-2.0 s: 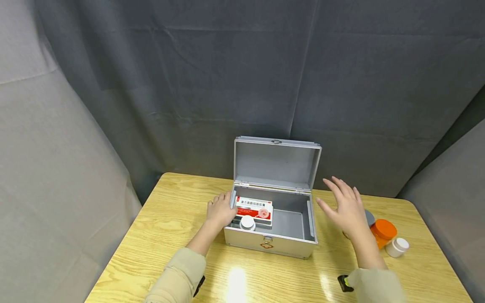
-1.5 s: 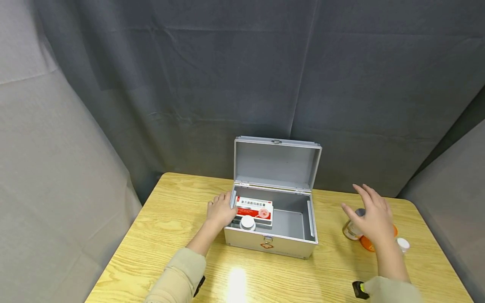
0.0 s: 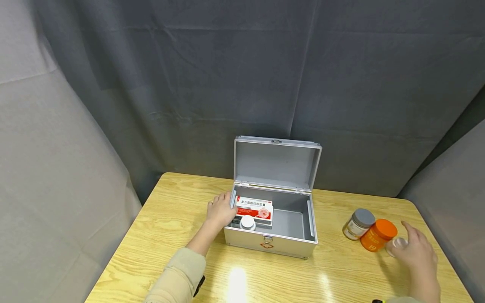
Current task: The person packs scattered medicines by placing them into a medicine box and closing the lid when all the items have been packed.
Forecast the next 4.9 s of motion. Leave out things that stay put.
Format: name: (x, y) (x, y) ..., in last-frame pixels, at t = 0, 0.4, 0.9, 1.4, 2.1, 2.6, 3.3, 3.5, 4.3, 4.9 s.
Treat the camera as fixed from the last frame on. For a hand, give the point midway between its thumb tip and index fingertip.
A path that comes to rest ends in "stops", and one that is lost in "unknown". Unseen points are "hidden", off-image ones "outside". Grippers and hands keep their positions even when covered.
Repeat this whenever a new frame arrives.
small white pill bottle: (396, 247) (396, 247) (396, 246) (395, 246) (395, 250) (395, 254) (393, 255) (394, 254) (386, 242) (366, 226)
right hand: (397, 226) (399, 233) (398, 237) (399, 239) (398, 242) (397, 244) (396, 245) (396, 243) (386, 231) (366, 221)

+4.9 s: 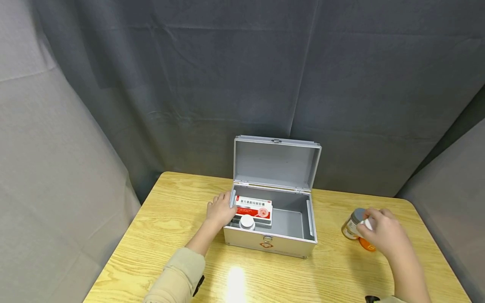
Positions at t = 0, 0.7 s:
small white pill bottle: (365, 226) (335, 215)
right hand: (365, 220) (338, 210)

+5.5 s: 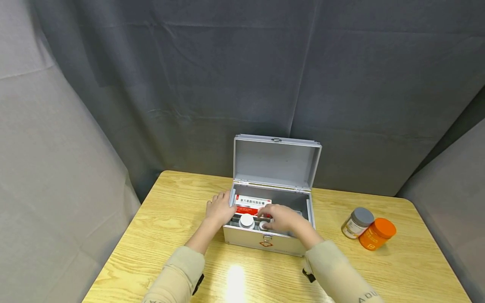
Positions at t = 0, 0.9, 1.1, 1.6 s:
right hand: (267, 219) (276, 199) (283, 198) (299, 193)

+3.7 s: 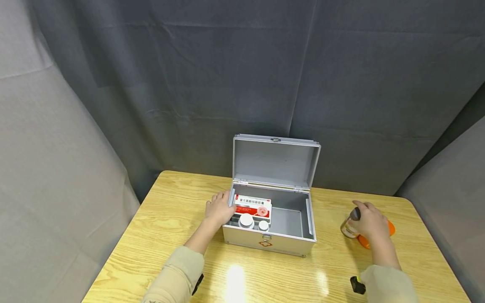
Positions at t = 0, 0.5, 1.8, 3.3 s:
jar with gray lid: (353, 223) (353, 223) (343, 224) (337, 203)
right hand: (355, 210) (356, 211) (346, 212) (344, 192)

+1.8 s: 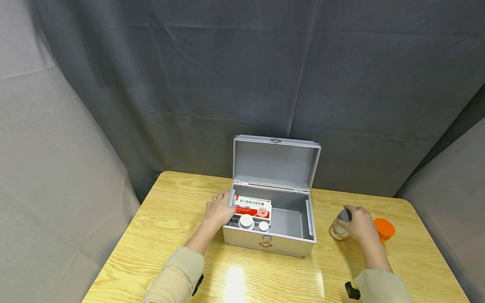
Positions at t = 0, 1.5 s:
jar with gray lid: (343, 225) (337, 203)
right hand: (346, 213) (344, 192)

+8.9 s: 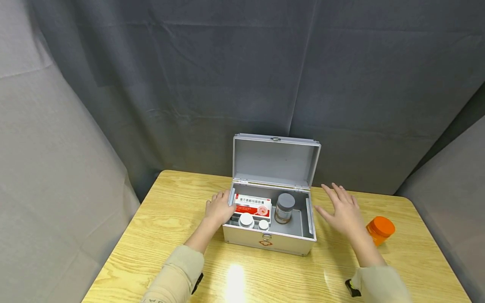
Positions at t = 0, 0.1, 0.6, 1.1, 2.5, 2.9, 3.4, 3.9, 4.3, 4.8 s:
orange jar: (378, 231) (378, 231) (378, 231) (378, 231) (375, 233) (374, 232) (374, 232) (372, 232) (369, 230) (365, 224)

